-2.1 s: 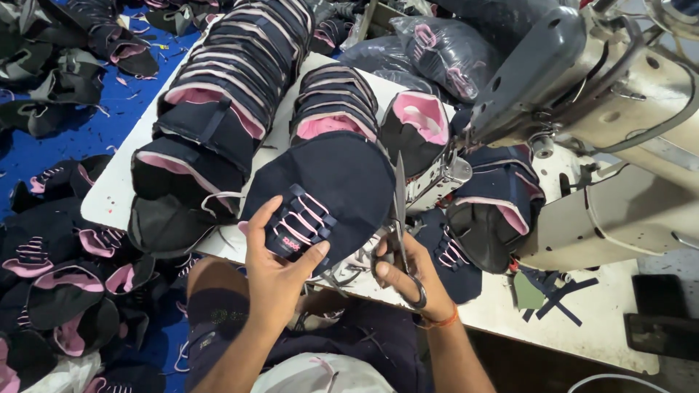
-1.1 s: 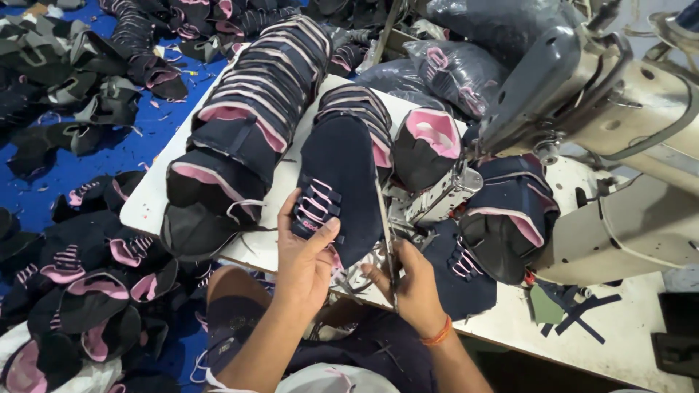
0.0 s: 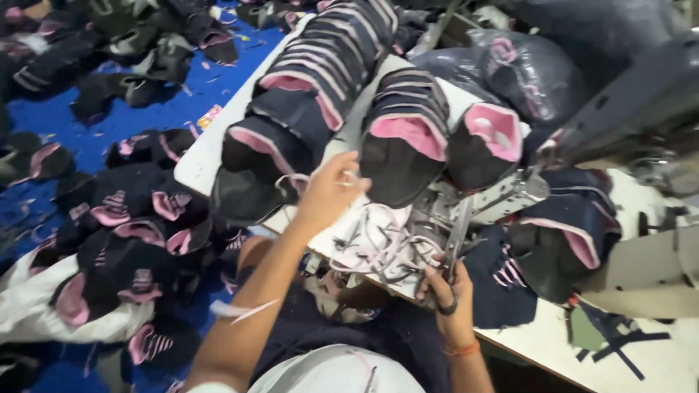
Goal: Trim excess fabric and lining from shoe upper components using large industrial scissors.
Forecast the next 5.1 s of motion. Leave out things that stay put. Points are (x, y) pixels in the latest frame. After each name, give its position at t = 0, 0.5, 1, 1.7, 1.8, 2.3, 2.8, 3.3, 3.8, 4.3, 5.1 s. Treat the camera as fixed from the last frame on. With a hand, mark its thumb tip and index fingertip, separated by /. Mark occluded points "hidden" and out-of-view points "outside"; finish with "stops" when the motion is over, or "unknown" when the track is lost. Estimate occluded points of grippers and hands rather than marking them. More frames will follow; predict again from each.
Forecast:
large metal scissors: (454, 249) (459, 248) (498, 208) (467, 222) (467, 221) (470, 247) (398, 288) (383, 310) (384, 306) (391, 297) (404, 299)
navy shoe upper with pink lining: (401, 160) (412, 149) (408, 258) (375, 251) (380, 250) (286, 186) (295, 216) (284, 206) (290, 213) (302, 221) (303, 229)
left hand: (357, 181)/(343, 156) (382, 153)/(376, 142) (394, 223)/(403, 210) (423, 218)/(447, 199) (425, 207)/(452, 188) (368, 137)/(398, 111) (318, 126)/(332, 96) (327, 117)/(349, 117) (330, 139)/(354, 115) (344, 149)/(377, 136) (363, 163)/(396, 156)
right hand: (428, 272)/(432, 260) (432, 273)/(435, 259) (455, 218)/(481, 213) (421, 241)/(444, 224) (425, 240)/(444, 227) (424, 290)/(432, 255) (436, 326)/(380, 318) (402, 349)/(363, 333) (406, 354)/(368, 331) (396, 347)/(373, 322) (423, 357)/(387, 326)

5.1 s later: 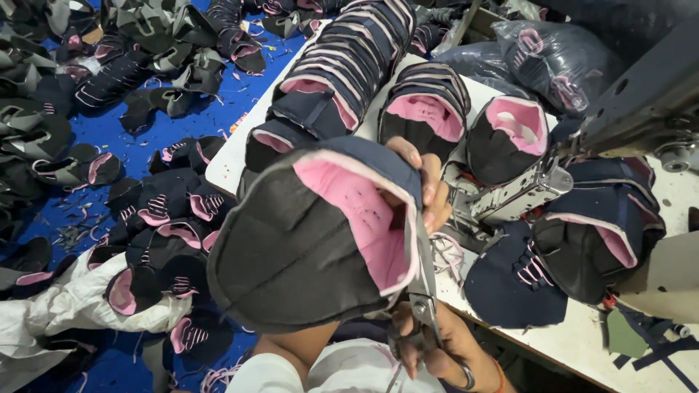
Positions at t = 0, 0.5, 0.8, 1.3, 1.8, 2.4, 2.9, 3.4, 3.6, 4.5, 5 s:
large metal scissors: (423, 303) (455, 305) (426, 312) (414, 334) (404, 314) (401, 308) (403, 303) (400, 304) (401, 296) (407, 286) (414, 313)
navy shoe upper with pink lining: (317, 235) (307, 227) (300, 233) (292, 205) (296, 239) (304, 233) (293, 217) (274, 215) (278, 223) (282, 245) (262, 223)
left hand: (377, 168)/(409, 160) (389, 184)/(424, 182) (401, 203)/(429, 207) (390, 197)/(408, 204) (385, 210)/(407, 202) (385, 202)/(414, 208) (386, 216)/(411, 213) (363, 199)/(394, 170) (373, 209)/(404, 189) (362, 164)/(392, 166) (358, 203)/(383, 203)
right hand: (441, 364)/(406, 330) (457, 353)/(428, 319) (470, 365)/(399, 333) (474, 365)/(390, 347) (467, 357)/(379, 338) (389, 345)/(391, 333) (400, 351)/(397, 338) (433, 353)/(375, 317) (412, 342)/(377, 314) (400, 330)/(399, 322) (423, 364)/(401, 348)

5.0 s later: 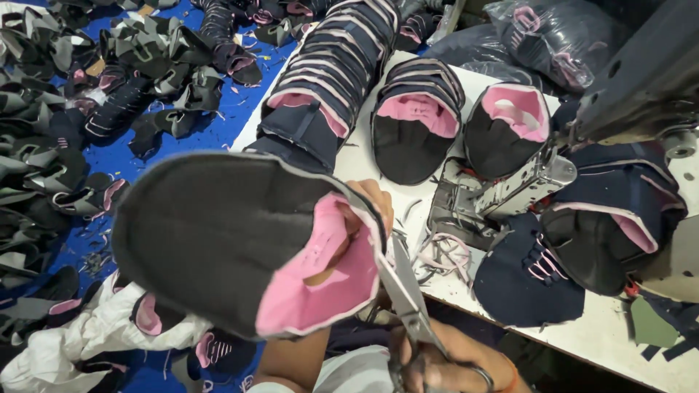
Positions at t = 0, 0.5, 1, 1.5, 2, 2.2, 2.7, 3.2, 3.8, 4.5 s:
large metal scissors: (415, 319) (421, 305) (422, 307) (425, 327) (426, 328) (427, 318) (414, 321) (420, 315) (419, 309) (432, 299)
navy shoe upper with pink lining: (251, 242) (261, 232) (268, 229) (284, 218) (283, 231) (276, 234) (273, 228) (271, 230) (297, 235) (321, 237)
left hand: (347, 212)/(373, 209) (358, 226)/(378, 231) (348, 237)/(370, 239) (339, 300)/(356, 298) (347, 261)/(367, 257) (354, 250)/(374, 247) (361, 249)/(384, 238) (372, 249)/(382, 246) (376, 258)/(388, 263) (393, 258)/(401, 257)
right hand: (427, 372)/(405, 355) (426, 358)/(419, 343) (441, 356)/(412, 348) (474, 360)/(405, 332) (432, 363)/(417, 357) (465, 355)/(411, 358) (422, 365)/(411, 355) (446, 361)/(407, 351) (448, 357)/(415, 346) (439, 343)/(431, 337)

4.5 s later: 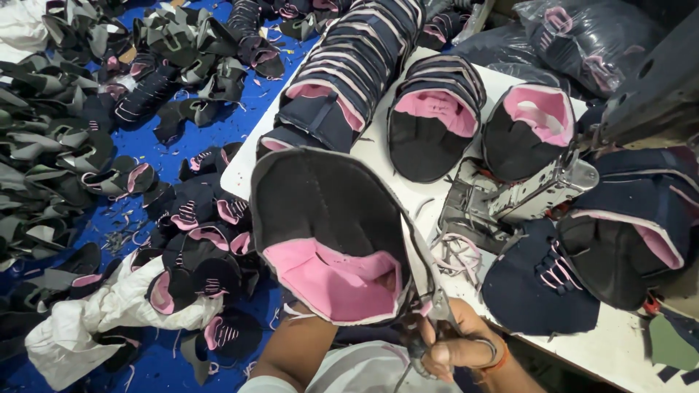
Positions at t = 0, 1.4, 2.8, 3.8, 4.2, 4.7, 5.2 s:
large metal scissors: (439, 306) (459, 283) (538, 226) (450, 271) (445, 267) (448, 270) (452, 280)
navy shoe upper with pink lining: (331, 235) (360, 248) (426, 248) (387, 212) (375, 209) (376, 215) (369, 225)
left hand: (402, 262)/(410, 261) (341, 302)/(354, 296) (368, 222)/(362, 184) (377, 236)/(347, 169) (372, 237)/(329, 170) (371, 241)/(337, 170) (363, 254)/(342, 176)
right hand: (443, 352)/(435, 345) (497, 327)/(442, 300) (462, 257)/(481, 233) (459, 325)/(421, 284) (427, 306)/(426, 290) (424, 307)/(432, 295) (429, 321)/(433, 298)

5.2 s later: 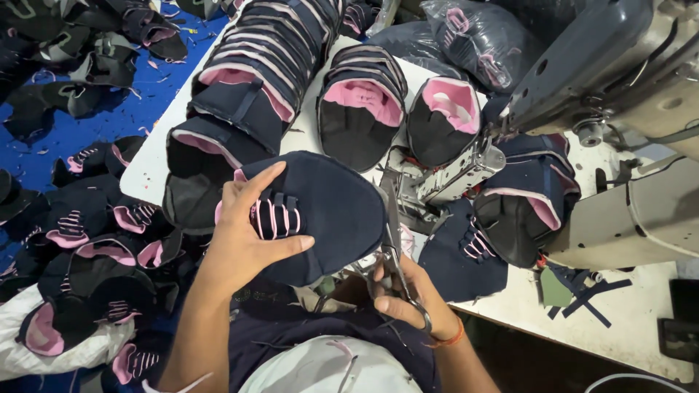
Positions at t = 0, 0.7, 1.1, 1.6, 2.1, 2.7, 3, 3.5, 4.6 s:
large metal scissors: (393, 260) (400, 266) (401, 262) (394, 247) (389, 256) (394, 255) (399, 257) (368, 259) (406, 220)
navy shoe upper with pink lining: (311, 216) (310, 223) (303, 223) (314, 212) (333, 209) (338, 214) (331, 207) (306, 180) (335, 193)
left hand: (308, 246)/(278, 167) (304, 255)/(286, 172) (296, 258)/(281, 171) (312, 236)/(276, 171) (334, 241)/(282, 199) (334, 244)/(286, 198) (326, 237)/(281, 194) (313, 211)/(265, 180) (347, 224)/(352, 191)
right hand: (378, 302)/(377, 279) (388, 308)/(387, 289) (384, 308)/(388, 292) (366, 292)/(370, 276) (367, 293)/(366, 274) (373, 295)/(377, 275) (369, 284)/(378, 273) (345, 287)/(366, 266) (373, 253)/(390, 221)

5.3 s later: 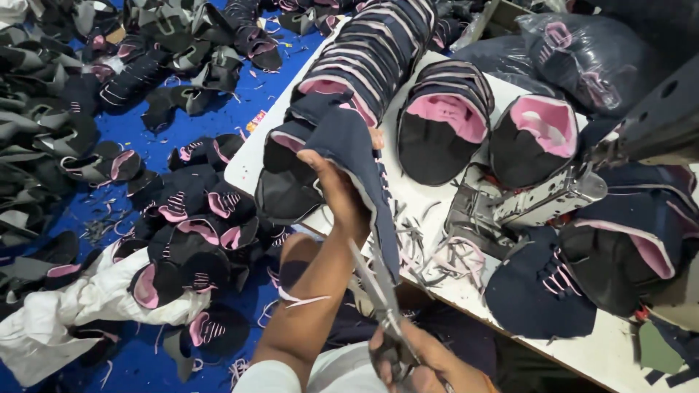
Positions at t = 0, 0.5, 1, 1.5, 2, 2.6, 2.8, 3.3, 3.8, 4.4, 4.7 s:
large metal scissors: (390, 319) (400, 307) (402, 311) (404, 315) (403, 306) (416, 296) (418, 291) (419, 291) (417, 296) (415, 300) (427, 283)
navy shoe upper with pink lining: (352, 180) (344, 176) (346, 179) (352, 181) (355, 186) (380, 196) (384, 199) (375, 198) (373, 201) (373, 208) (371, 212)
left hand: (300, 156)/(364, 138) (290, 166)/(357, 143) (290, 171)/(369, 158) (295, 175)/(377, 165) (302, 180)/(381, 167) (349, 184)/(391, 162) (360, 188)/(395, 164) (371, 194)/(381, 163) (383, 183)/(394, 177) (391, 203)/(407, 189) (387, 204)/(403, 185)
right hand: (430, 367)/(383, 322) (386, 350)/(393, 333) (427, 359)/(388, 338) (395, 354)/(400, 345) (427, 359)/(387, 330) (420, 346)/(406, 323) (409, 339)/(414, 324) (440, 344)/(405, 319) (419, 347)/(406, 323) (431, 353)/(403, 330) (436, 333)/(419, 316)

